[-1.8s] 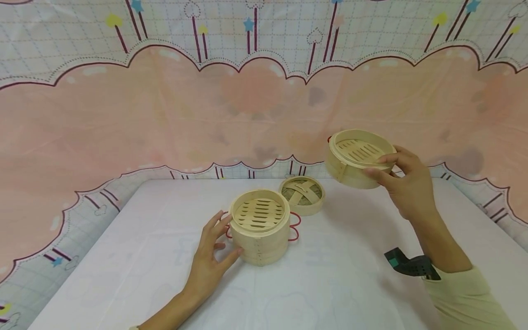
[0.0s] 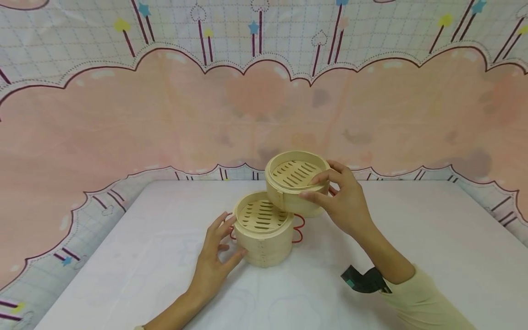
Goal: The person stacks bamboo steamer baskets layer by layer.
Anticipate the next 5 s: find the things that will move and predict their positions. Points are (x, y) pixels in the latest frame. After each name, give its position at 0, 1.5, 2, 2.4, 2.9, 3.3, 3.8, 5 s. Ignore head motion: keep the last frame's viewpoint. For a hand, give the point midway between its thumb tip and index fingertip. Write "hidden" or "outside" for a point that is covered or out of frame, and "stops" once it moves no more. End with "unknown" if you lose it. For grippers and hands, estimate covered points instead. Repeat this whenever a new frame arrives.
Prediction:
bamboo steamer basket with red handles: (297, 181) (271, 203) (269, 202) (269, 201) (269, 202) (266, 204) stops
right hand: (302, 190) (280, 212) (279, 211) (286, 206) (289, 208) (286, 210) (281, 213) (278, 212)

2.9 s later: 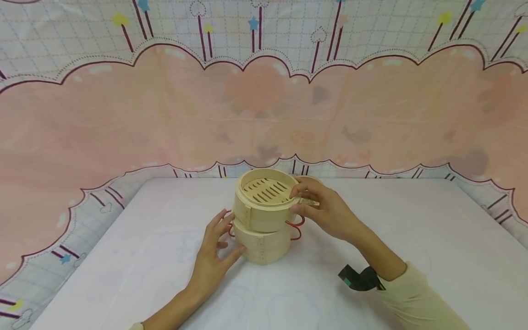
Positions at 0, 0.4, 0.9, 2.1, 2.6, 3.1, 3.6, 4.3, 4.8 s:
right hand: (287, 204) (284, 206) (279, 208) (276, 208) (279, 207) (282, 204) (283, 202) stops

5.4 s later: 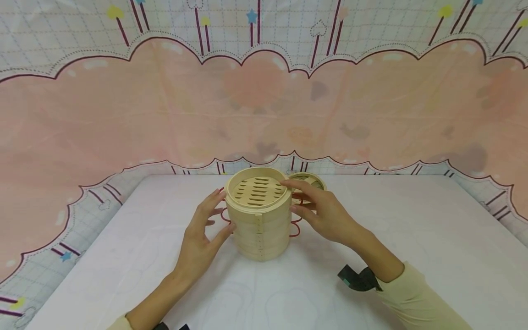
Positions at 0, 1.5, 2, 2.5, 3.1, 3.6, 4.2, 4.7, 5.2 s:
right hand: (280, 197) (281, 199) (284, 191) (307, 176) (312, 191) (307, 202) (305, 207) stops

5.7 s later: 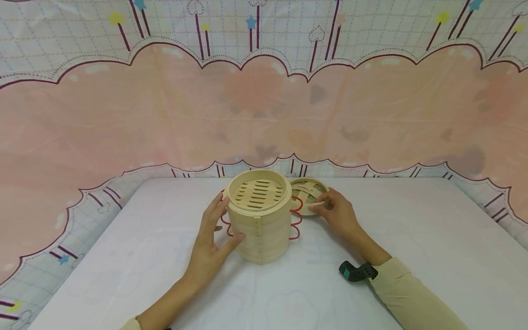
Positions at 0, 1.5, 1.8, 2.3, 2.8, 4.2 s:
woven bamboo steamer lid: (308, 196) (314, 165) (312, 163) (306, 165) (299, 168) (278, 172)
right hand: (309, 205) (323, 178) (322, 178) (319, 178) (312, 180) (292, 184)

